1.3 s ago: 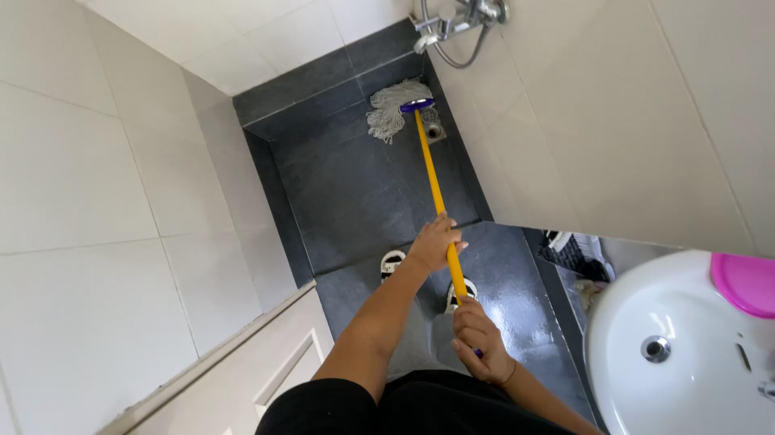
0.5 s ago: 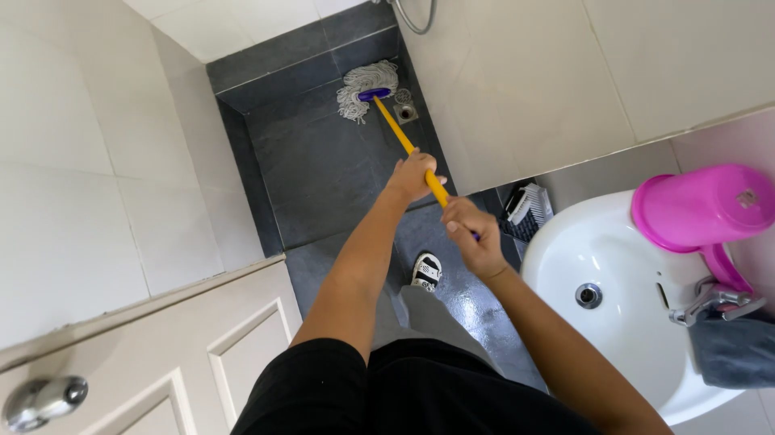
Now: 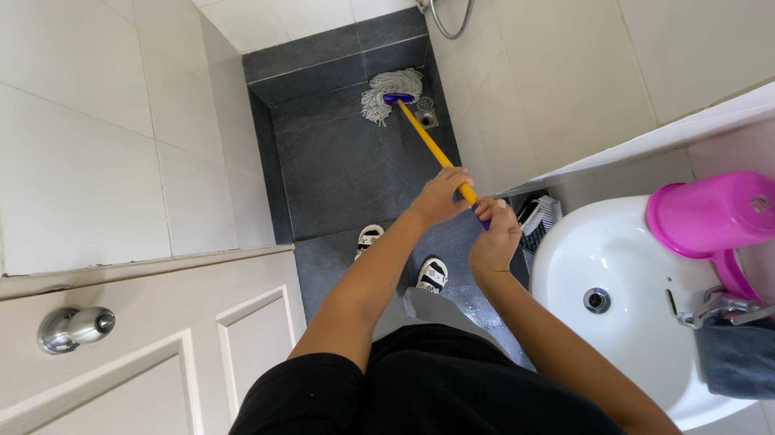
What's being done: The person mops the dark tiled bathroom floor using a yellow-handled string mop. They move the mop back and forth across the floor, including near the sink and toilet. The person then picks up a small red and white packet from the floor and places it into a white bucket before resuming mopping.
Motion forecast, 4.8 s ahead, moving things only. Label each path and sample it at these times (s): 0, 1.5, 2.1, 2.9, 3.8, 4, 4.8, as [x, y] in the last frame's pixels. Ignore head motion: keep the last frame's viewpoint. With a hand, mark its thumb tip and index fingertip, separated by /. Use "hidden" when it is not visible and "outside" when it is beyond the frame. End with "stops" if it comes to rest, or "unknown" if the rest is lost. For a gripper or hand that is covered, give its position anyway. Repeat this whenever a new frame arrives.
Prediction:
yellow-handled string mop: [430, 144] [286, 107] [270, 140] [308, 173] [291, 154] [293, 169] [294, 166]
left hand: [465, 205]/[468, 184] [344, 149]/[339, 125] [339, 187]/[330, 182] [385, 216]/[375, 217] [352, 184]/[348, 191] [365, 211]/[358, 213] [374, 162]/[368, 163]
right hand: [499, 206]/[485, 222] [331, 151]/[338, 156] [307, 181]/[309, 199] [378, 228]/[378, 223] [348, 195]/[347, 184] [353, 218]/[351, 209] [359, 162]/[368, 165]

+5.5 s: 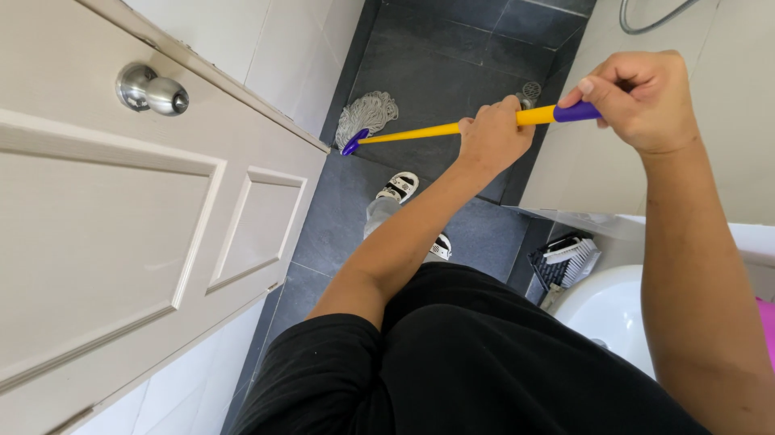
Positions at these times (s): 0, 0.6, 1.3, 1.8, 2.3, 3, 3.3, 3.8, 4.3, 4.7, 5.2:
yellow-handled string mop: [430, 130] [451, 149] [584, 199] [525, 163] [459, 97] [491, 96] [508, 100] [532, 89] [504, 101] [509, 110] [525, 84]
left hand: [526, 124]/[517, 120] [450, 155]/[445, 153] [570, 224]/[565, 221] [514, 199]/[503, 192] [461, 124]/[452, 119] [470, 147]/[473, 131] [496, 164]/[489, 146] [515, 139]/[517, 137] [465, 160]/[492, 149] [481, 190]/[477, 173] [497, 163]/[491, 151]
right hand: [583, 84]/[590, 110] [523, 153]/[532, 180] [765, 193]/[706, 231] [663, 201]/[637, 226] [446, 127]/[447, 142] [446, 181]/[456, 185] [483, 202]/[496, 211] [571, 157]/[568, 174] [469, 189]/[472, 193] [485, 215]/[485, 221] [515, 176]/[511, 188]

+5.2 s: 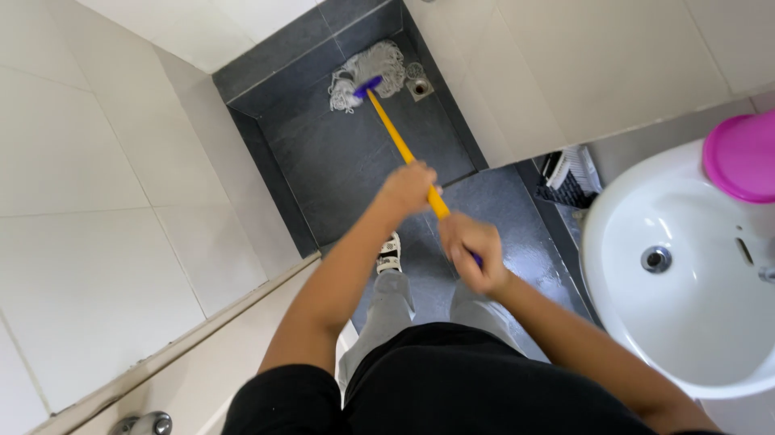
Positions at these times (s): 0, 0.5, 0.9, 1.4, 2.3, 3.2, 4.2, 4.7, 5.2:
yellow-handled string mop: [398, 141] [392, 119] [374, 136] [370, 187] [398, 184] [304, 221] [458, 207] [431, 233] [379, 232]
left hand: [440, 192]/[427, 185] [445, 155]/[434, 153] [430, 175]/[420, 170] [447, 223]/[425, 223] [465, 222]/[461, 212] [371, 226]/[358, 232] [519, 182]/[502, 188] [494, 205]/[480, 213] [394, 211]/[388, 204]
right hand: [453, 248]/[459, 258] [467, 203]/[472, 214] [451, 222]/[457, 230] [469, 295]/[475, 298] [512, 281]/[518, 288] [372, 314]/[388, 299] [570, 246]/[577, 265] [591, 261]/[617, 266] [399, 267]/[427, 265]

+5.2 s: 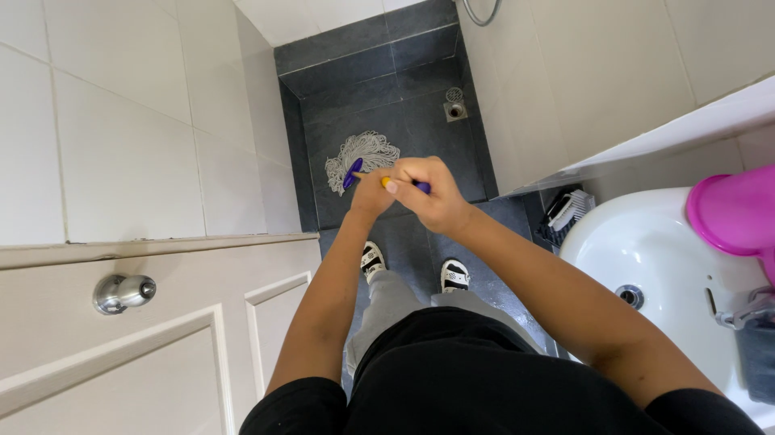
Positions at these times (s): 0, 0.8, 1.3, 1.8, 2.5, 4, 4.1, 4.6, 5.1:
yellow-handled string mop: [383, 180] [353, 175] [378, 175] [375, 176] [377, 184] [324, 182] [311, 171] [377, 189] [441, 195]
left hand: [401, 180]/[397, 175] [421, 177]/[416, 162] [449, 191]/[442, 165] [441, 179]/[433, 178] [425, 207]/[417, 198] [382, 203]/[376, 205] [366, 193]/[355, 187] [447, 225]/[435, 216] [510, 228]/[489, 232]
right hand: [393, 187]/[417, 195] [360, 184]/[391, 181] [480, 125]/[470, 151] [404, 171]/[421, 182] [381, 216]/[399, 227] [365, 243]/[373, 250] [341, 229]/[351, 235] [427, 269]/[439, 284] [473, 282]/[495, 301]

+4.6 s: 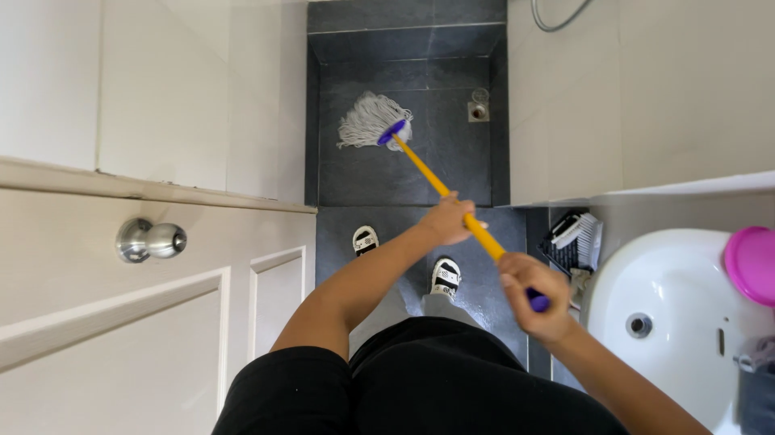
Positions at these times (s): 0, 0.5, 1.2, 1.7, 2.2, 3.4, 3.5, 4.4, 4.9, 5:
yellow-handled string mop: [434, 180] [511, 200] [390, 211] [416, 220] [514, 217] [446, 39] [432, 35] [414, 43] [498, 30] [498, 36]
left hand: [484, 228]/[470, 217] [558, 244]/[532, 244] [448, 222]/[432, 235] [470, 229]/[454, 228] [567, 231]/[540, 238] [484, 102]/[474, 101] [473, 98]/[465, 98] [456, 90]/[447, 97] [519, 101]/[511, 104] [520, 103]/[513, 101]
right hand: [505, 276]/[517, 294] [565, 299]/[592, 323] [498, 271]/[528, 271] [556, 246]/[559, 264] [673, 282]/[689, 316] [504, 79]/[512, 95] [497, 71]/[506, 87] [482, 64]/[490, 83] [521, 86]/[528, 100] [519, 92]/[527, 106]

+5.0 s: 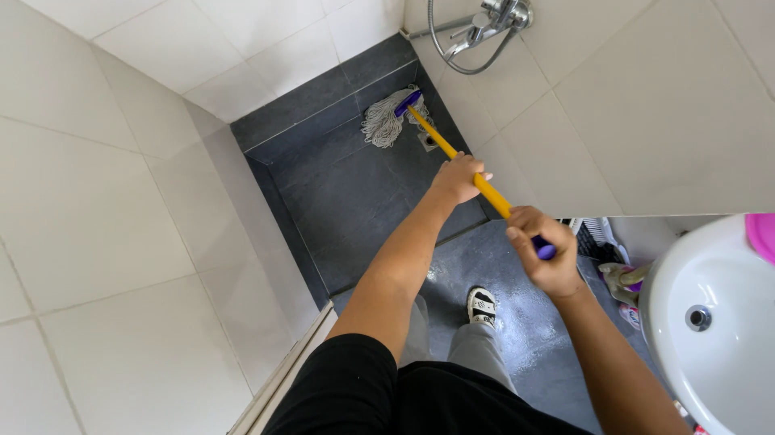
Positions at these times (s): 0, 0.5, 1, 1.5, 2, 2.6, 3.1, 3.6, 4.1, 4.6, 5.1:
yellow-handled string mop: [446, 146] [389, 180] [330, 207] [392, 299] [468, 306] [496, 298] [400, 271] [394, 297] [358, 279] [351, 274] [357, 270]
left hand: [489, 174]/[480, 171] [440, 192]/[442, 184] [376, 188]/[372, 188] [421, 228]/[410, 231] [488, 238]/[475, 253] [553, 291]/[544, 293] [451, 289]/[440, 260] [480, 320]/[459, 326] [421, 292]/[409, 299] [412, 291]/[404, 298] [418, 288]/[410, 294]
right hand: [507, 232]/[524, 247] [515, 211]/[532, 219] [413, 210]/[436, 218] [479, 226]/[503, 222] [592, 306]/[629, 309] [687, 370]/[703, 377] [500, 335]/[513, 342] [483, 352]/[479, 345] [416, 318]/[409, 304] [408, 310]/[405, 308] [415, 302]/[412, 309]

